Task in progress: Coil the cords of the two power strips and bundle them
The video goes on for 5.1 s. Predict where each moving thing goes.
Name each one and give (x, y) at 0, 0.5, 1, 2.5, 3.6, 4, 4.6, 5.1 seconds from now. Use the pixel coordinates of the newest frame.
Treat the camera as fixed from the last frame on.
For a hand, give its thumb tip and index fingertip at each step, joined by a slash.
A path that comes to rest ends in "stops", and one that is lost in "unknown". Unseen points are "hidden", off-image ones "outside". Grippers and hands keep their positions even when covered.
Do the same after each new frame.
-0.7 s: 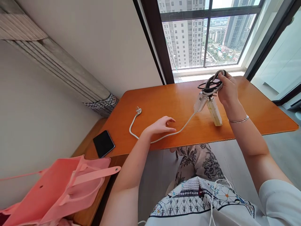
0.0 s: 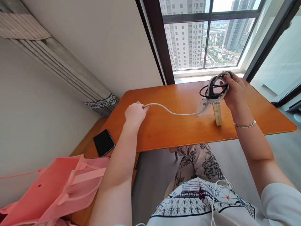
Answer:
yellowish power strip with black cord: (217, 113) (207, 118) (207, 117) (190, 105) (190, 108) (190, 109) (193, 117) (185, 127)
white power strip with white cord: (204, 107) (191, 121) (197, 125) (189, 115) (188, 119) (189, 118) (191, 121) (185, 114)
left hand: (154, 104)/(145, 112) (192, 84)/(196, 82) (196, 96)/(197, 85) (182, 85)/(178, 78) (180, 85)/(178, 81) (184, 87)/(180, 82) (181, 84)/(177, 82) (173, 79)/(169, 78)
right hand: (225, 74)/(221, 75) (195, 89)/(194, 91) (197, 84)/(197, 86) (204, 103)/(201, 101) (200, 110)/(198, 107) (207, 105)/(207, 104) (199, 112)/(190, 103) (183, 119)/(181, 111)

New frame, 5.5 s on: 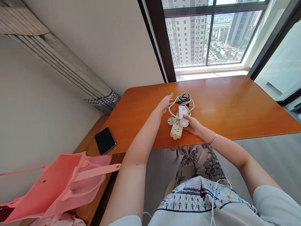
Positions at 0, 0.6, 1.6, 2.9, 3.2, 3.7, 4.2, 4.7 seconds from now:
yellowish power strip with black cord: (177, 129) (174, 120) (167, 114) (130, 118) stops
white power strip with white cord: (183, 116) (180, 112) (167, 109) (129, 108) stops
left hand: (174, 93)/(173, 96) (182, 122)/(167, 107) (165, 120)/(161, 115) (170, 108)/(168, 101) (183, 110)/(186, 106) (180, 110)/(183, 109) stops
right hand: (181, 115)/(179, 115) (179, 110)/(174, 116) (197, 104)/(197, 107) (195, 111)/(193, 111) (196, 109)/(194, 109) (195, 111)/(193, 111) stops

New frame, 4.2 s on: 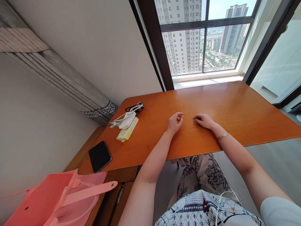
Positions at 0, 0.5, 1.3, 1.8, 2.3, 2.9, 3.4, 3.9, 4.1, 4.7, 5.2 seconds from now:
yellowish power strip with black cord: (127, 130) (127, 130) (127, 130) (127, 130) (127, 130) (123, 128) (131, 127) (132, 128) (133, 127) (183, 117) (178, 123)
white power strip with white cord: (127, 120) (127, 120) (127, 120) (127, 120) (127, 120) (128, 116) (130, 117) (130, 117) (132, 116) (184, 113) (183, 114)
left hand: (181, 118)/(183, 115) (180, 118)/(182, 115) (180, 116)/(182, 116) (180, 117)/(182, 117) (180, 116)/(180, 113) (135, 115)/(126, 109) (136, 120)/(124, 116) (137, 120)/(126, 116) (139, 122)/(128, 119) (184, 120)/(182, 109) (183, 121)/(184, 111)
right hand: (195, 120)/(193, 120) (195, 120)/(192, 120) (195, 120)/(193, 121) (195, 120)/(193, 121) (195, 120)/(193, 121) (194, 119)/(192, 120) (194, 119)/(193, 120) (194, 119)/(193, 120) (194, 119)/(192, 120) (198, 111)/(204, 100) (199, 112)/(199, 103)

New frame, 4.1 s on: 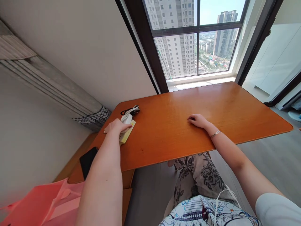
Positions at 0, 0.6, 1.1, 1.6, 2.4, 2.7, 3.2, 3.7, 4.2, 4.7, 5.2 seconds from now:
yellowish power strip with black cord: (127, 132) (177, 119) (172, 125) (173, 126) (161, 122) (160, 121) (161, 122) (159, 122) (156, 123) (154, 123) (150, 122)
white power strip with white cord: (126, 121) (178, 114) (177, 116) (178, 117) (168, 115) (169, 114) (168, 114) (167, 114) (169, 115) (171, 117) (169, 116)
left hand: (133, 126)/(122, 124) (178, 121)/(176, 111) (177, 123)/(179, 113) (177, 124)/(179, 113) (182, 121)/(179, 106) (181, 120)/(176, 107) (188, 119)/(186, 113) (181, 117)/(182, 117) (172, 108)/(174, 115) (157, 106)/(169, 113) (148, 108)/(162, 112)
right hand: (189, 121)/(187, 122) (192, 113)/(198, 101) (194, 113)/(194, 105) (196, 112)/(199, 104) (193, 111)/(193, 110) (191, 110)/(191, 107) (191, 109)/(190, 112) (192, 110)/(192, 110) (200, 111)/(199, 105) (186, 133)/(182, 120) (185, 118)/(187, 117)

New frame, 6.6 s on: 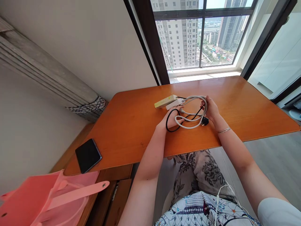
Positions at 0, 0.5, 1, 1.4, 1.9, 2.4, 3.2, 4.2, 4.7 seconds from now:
yellowish power strip with black cord: (166, 101) (177, 99) (184, 100) (184, 99) (184, 99) (183, 98) (184, 99) (183, 97) (182, 98)
white power strip with white cord: (174, 104) (174, 104) (178, 102) (179, 101) (179, 101) (179, 101) (179, 102) (177, 99) (171, 99)
left hand: (184, 120)/(185, 111) (179, 117)/(184, 109) (164, 95)/(173, 104) (162, 95)/(174, 104) (160, 97)/(167, 101) (169, 108)/(168, 100) (174, 106)/(171, 101) (198, 133)/(197, 128) (188, 115)/(188, 101)
right hand: (205, 93)/(203, 101) (204, 98)/(205, 98) (214, 96)/(219, 96) (210, 98)/(211, 96) (195, 109)/(196, 100) (193, 109)/(191, 107) (196, 110)/(194, 102) (190, 111)/(193, 107) (186, 117)/(185, 112)

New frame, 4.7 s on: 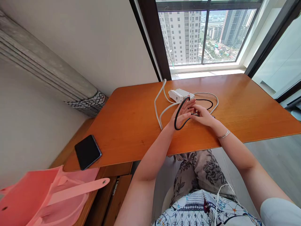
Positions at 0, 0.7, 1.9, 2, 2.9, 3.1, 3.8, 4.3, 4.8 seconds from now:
yellowish power strip with black cord: (185, 95) (185, 95) (185, 95) (184, 95) (185, 99) (180, 96) (157, 102) (121, 99) (136, 107)
white power strip with white cord: (175, 96) (166, 94) stops
left hand: (191, 114)/(191, 99) (172, 100)/(157, 88) (193, 115)/(196, 115) (193, 116)/(197, 116) (192, 106)/(195, 104) (182, 87)/(185, 90) (157, 66)/(156, 75) (105, 52)/(113, 69) (101, 56)/(99, 76)
right hand: (188, 115)/(188, 110) (221, 89)/(217, 95) (207, 96)/(205, 93) (204, 101)/(205, 96) (196, 106)/(192, 107) (199, 102)/(194, 99) (219, 104)/(218, 102) (276, 67)/(277, 67) (234, 106)/(234, 104)

